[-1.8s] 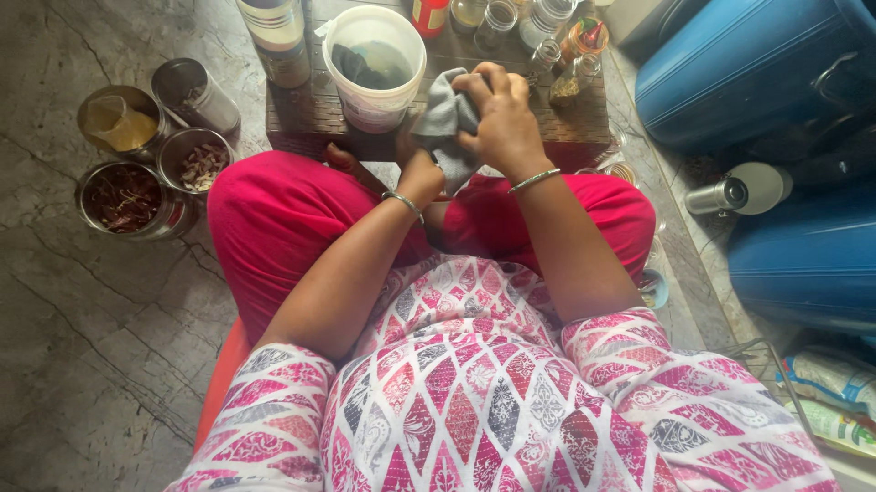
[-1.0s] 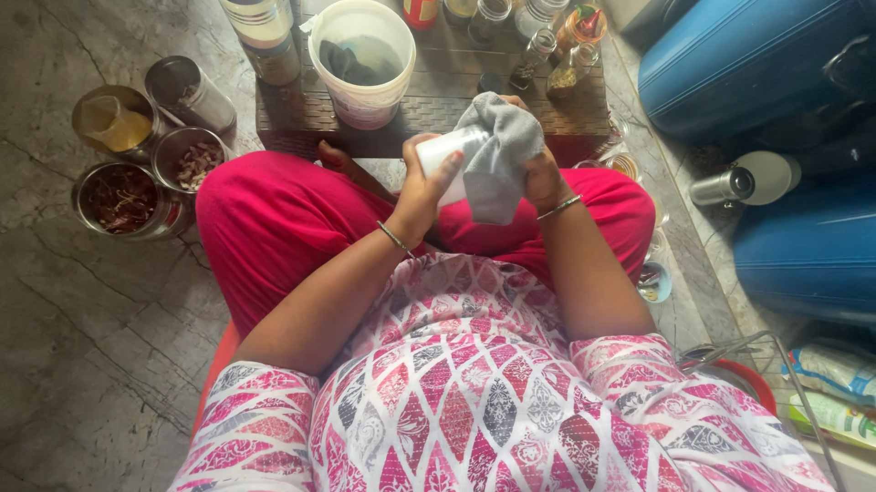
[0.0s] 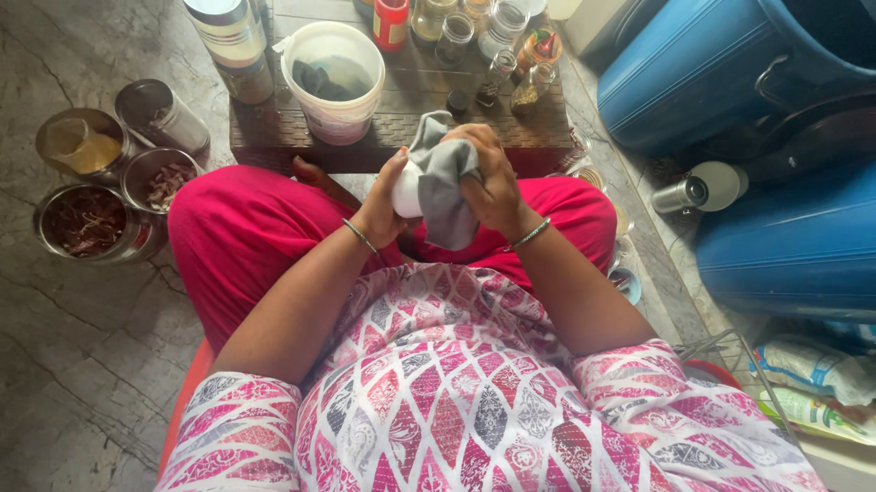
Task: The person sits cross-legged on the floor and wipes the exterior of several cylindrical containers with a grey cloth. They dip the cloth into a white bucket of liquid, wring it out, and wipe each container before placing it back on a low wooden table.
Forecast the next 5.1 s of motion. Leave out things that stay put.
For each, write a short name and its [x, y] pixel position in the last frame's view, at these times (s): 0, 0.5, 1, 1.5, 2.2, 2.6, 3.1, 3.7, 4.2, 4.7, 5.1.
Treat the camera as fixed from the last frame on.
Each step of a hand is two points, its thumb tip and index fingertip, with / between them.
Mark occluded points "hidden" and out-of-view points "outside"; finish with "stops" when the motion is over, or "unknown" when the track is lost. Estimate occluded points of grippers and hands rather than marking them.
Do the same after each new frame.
grey cloth: [446, 178] [466, 170] [447, 159] [476, 159] [482, 158] [479, 161] [480, 163] [477, 163] [488, 152] [465, 172] [442, 152]
grey-lidded jar of white powder: [415, 187] [428, 170] [414, 170] [443, 175] [441, 165] [450, 175] [443, 178] [441, 173] [452, 162] [428, 178] [421, 187]
left hand: [398, 153]/[431, 169] [436, 194]/[411, 134] [408, 143]/[414, 150] [454, 216]/[434, 154] [437, 173]/[425, 147] [448, 218]/[440, 141] [424, 154]/[443, 173] [412, 146]/[407, 142] [450, 202]/[434, 142] [425, 155]/[432, 169] [409, 156]/[440, 175]
right hand: [454, 179]/[445, 155] [484, 140]/[464, 131] [458, 162]/[460, 126] [499, 132]/[462, 137] [498, 138]/[480, 122] [504, 140]/[482, 124] [491, 155]/[481, 124] [489, 157]/[487, 119] [498, 150]/[485, 115] [467, 182]/[470, 134] [451, 123]/[432, 101]

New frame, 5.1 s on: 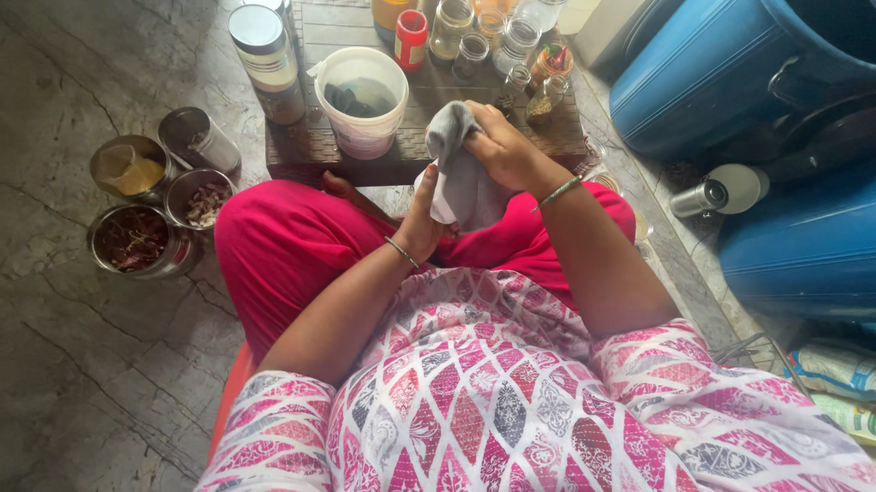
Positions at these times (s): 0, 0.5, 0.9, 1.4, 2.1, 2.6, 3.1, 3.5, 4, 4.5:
grey cloth: [460, 164] [526, 118] [448, 174] [532, 149] [476, 181] [442, 194] [445, 175] [429, 184] [426, 194] [432, 200]
grey-lidded jar of white powder: [441, 198] [468, 163] [437, 133] [499, 150] [459, 168] [443, 170] [514, 176] [503, 185] [434, 173] [441, 208]
left hand: [428, 170]/[459, 187] [409, 153]/[457, 160] [390, 159]/[463, 150] [444, 195]/[487, 187] [447, 181]/[434, 150] [398, 159]/[438, 149] [361, 140]/[451, 150] [456, 172]/[467, 142] [418, 181]/[426, 148] [410, 182]/[459, 184]
right hand: [468, 137]/[448, 118] [532, 123]/[513, 116] [427, 184]/[495, 98] [513, 163]/[508, 123] [499, 150]/[501, 105] [457, 192]/[475, 123] [547, 176]/[526, 117] [541, 173]/[499, 124] [445, 187]/[472, 114] [467, 154]/[493, 92]

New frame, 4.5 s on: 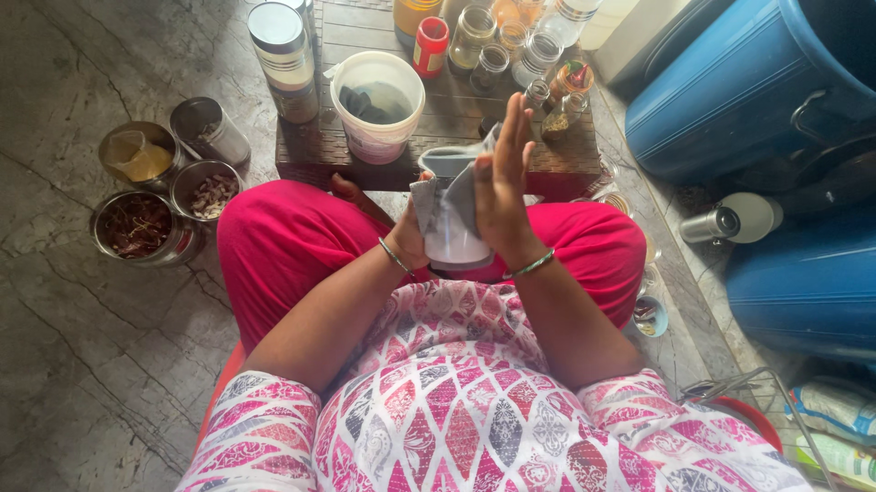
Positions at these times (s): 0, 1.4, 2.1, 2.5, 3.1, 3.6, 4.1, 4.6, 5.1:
grey cloth: [445, 202] [443, 201] [420, 187] [465, 234] [448, 194] [472, 151] [481, 239] [460, 180] [483, 211]
grey-lidded jar of white powder: [453, 212] [450, 183] [456, 202] [467, 207] [446, 190] [458, 202] [469, 191] [453, 184] [471, 208]
left hand: [423, 182]/[472, 188] [434, 174]/[458, 171] [423, 172]/[459, 177] [485, 214]/[429, 164] [439, 168]/[447, 167] [417, 185]/[458, 172] [426, 169]/[459, 171] [439, 163]/[445, 160] [438, 180]/[478, 180]
right hand: [486, 160]/[517, 100] [451, 182]/[488, 127] [507, 164]/[453, 163] [524, 165]/[467, 170] [458, 234]/[470, 169] [508, 180]/[502, 129] [509, 180]/[460, 177] [459, 206]/[489, 155] [519, 179]/[525, 113]

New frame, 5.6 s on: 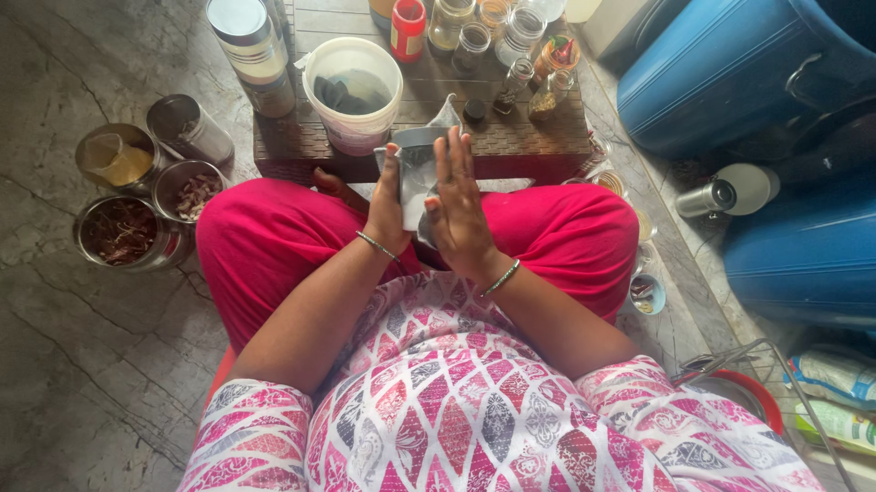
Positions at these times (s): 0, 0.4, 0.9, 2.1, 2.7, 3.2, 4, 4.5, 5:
grey cloth: [427, 175] [457, 251] [430, 153] [451, 144] [439, 190] [487, 202] [455, 219] [439, 162] [447, 248]
grey-lidded jar of white powder: [419, 180] [439, 201] [443, 207] [432, 183] [450, 193] [459, 203] [505, 183] [431, 183] [433, 189]
left hand: [386, 151]/[422, 146] [406, 164]/[448, 157] [412, 170]/[447, 165] [443, 174]/[438, 160] [419, 171]/[438, 165] [431, 177]/[424, 171] [445, 209]/[437, 167] [408, 172]/[419, 159] [409, 181]/[437, 183]
right hand: [428, 200]/[439, 142] [431, 174]/[427, 114] [494, 141]/[462, 124] [465, 194]/[472, 136] [486, 185]/[469, 156] [498, 183]/[453, 182] [548, 172]/[502, 155] [442, 211]/[466, 157] [461, 181]/[461, 135]

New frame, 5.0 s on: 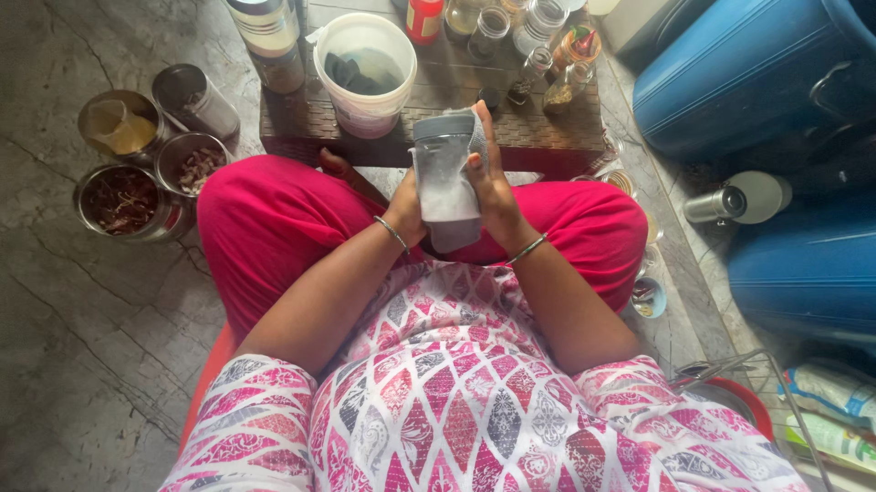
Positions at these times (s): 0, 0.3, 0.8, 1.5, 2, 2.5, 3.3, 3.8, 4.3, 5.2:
grey cloth: [458, 230] [477, 179] [508, 218] [508, 260] [456, 203] [429, 164] [387, 118] [399, 108] [411, 117] [609, 99]
grey-lidded jar of white powder: [448, 169] [445, 171] [469, 206] [480, 225] [512, 150] [490, 136] outside outside outside outside
left hand: [423, 161]/[451, 164] [411, 144]/[443, 154] [471, 179]/[480, 171] [472, 210]/[496, 184] [434, 131]/[486, 149] [440, 137]/[465, 136] [432, 157]/[418, 161] [435, 161]/[418, 165] [427, 156]/[437, 142] [504, 151]/[514, 140]
right hand: [478, 161]/[481, 114] [487, 168]/[456, 161] [540, 135]/[522, 100] [524, 242]/[482, 165] [539, 173]/[549, 96] [485, 183]/[503, 74] outside outside [476, 156]/[442, 100] [598, 115]/[613, 82]

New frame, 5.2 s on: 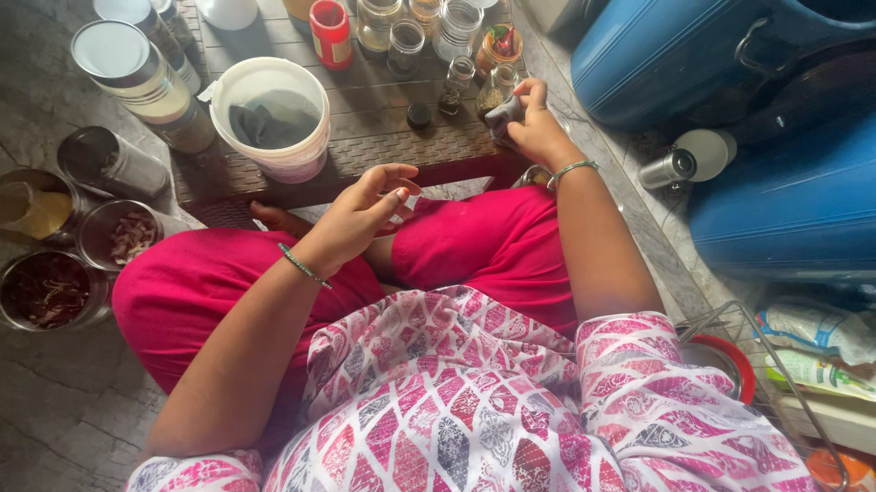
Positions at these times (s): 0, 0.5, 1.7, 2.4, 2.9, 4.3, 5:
grey cloth: [504, 116] [503, 140] [511, 127] stops
jar of yellow powder: [301, 10] [301, 10] [298, 3] [375, 128] [375, 128] [377, 156] [379, 190]
round grey lid: hidden hidden [258, 19] [258, 19] [262, 15] [368, 127] [395, 180]
left hand: [399, 193]/[410, 178] [312, 137]/[333, 126] [334, 213]/[341, 194] [359, 236]/[350, 197] [363, 245]/[349, 206] [368, 222]/[349, 160] [322, 194]/[378, 195]
right hand: [507, 125]/[514, 90] [475, 99]/[484, 63] [278, 1]/outside [359, 117]/[355, 9] [277, 37]/outside [373, 181]/[341, 110] [388, 229]/[384, 145]

